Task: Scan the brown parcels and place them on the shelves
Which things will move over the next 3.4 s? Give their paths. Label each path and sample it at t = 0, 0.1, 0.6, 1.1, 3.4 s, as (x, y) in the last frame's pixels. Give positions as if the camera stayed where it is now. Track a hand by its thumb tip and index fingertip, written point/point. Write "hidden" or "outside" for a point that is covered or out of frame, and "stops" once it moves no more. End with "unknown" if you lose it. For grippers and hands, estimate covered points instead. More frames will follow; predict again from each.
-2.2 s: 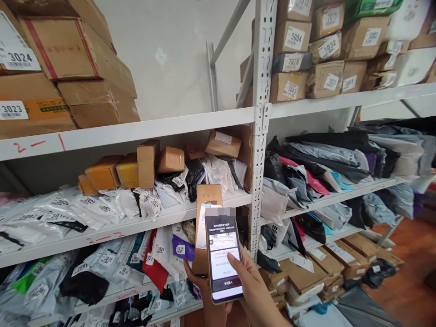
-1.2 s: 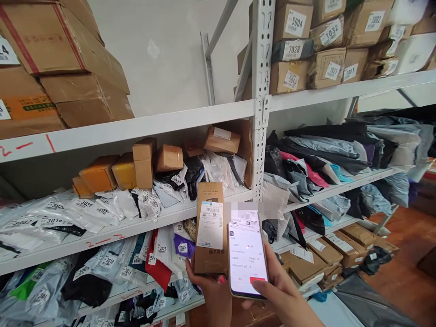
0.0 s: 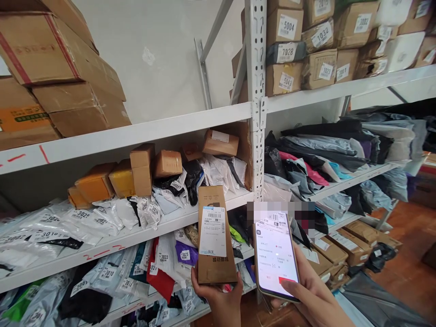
narrow brown box with white label: (214, 234) (214, 234) (214, 234) (210, 232) (137, 152)
left hand: (233, 270)/(190, 269) (232, 270)/(193, 269) (231, 269)/(197, 271) (232, 268)/(192, 265) (161, 182)/(98, 192)
right hand: (281, 269)/(280, 232) (281, 268)/(281, 233) (281, 268)/(280, 232) (281, 278)/(273, 232) unknown

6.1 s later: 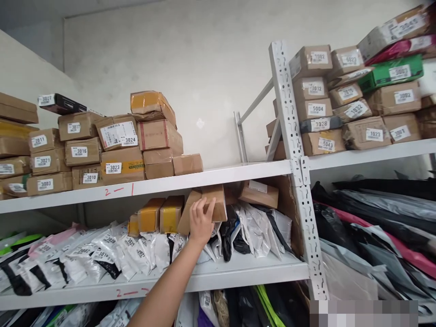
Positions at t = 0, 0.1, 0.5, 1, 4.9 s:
smartphone: hidden hidden hidden (236, 275) (229, 266)
flat plain brown box: (190, 211) (189, 211) (203, 204) (198, 213) (198, 213)
left hand: (207, 214)/(212, 197) (212, 209)/(218, 192) (199, 215)/(204, 206) (182, 214)/(164, 208) unknown

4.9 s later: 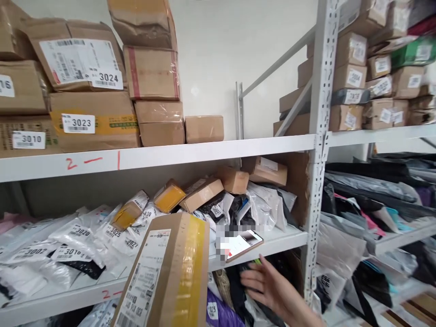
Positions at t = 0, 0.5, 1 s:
smartphone: (240, 245) (271, 255) hidden
right hand: (251, 248)/(251, 261) (279, 256)/(278, 257) unknown

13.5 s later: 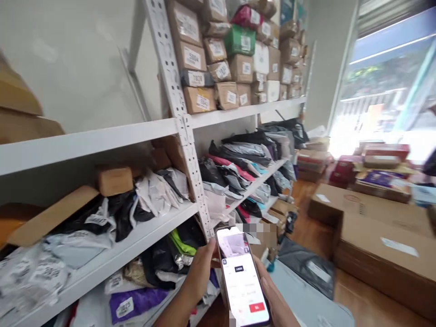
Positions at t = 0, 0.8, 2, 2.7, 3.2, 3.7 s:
smartphone: (242, 277) outside hidden hidden hidden hidden
left hand: (217, 238)/(231, 254) outside unknown
right hand: (261, 271)/(241, 251) outside unknown

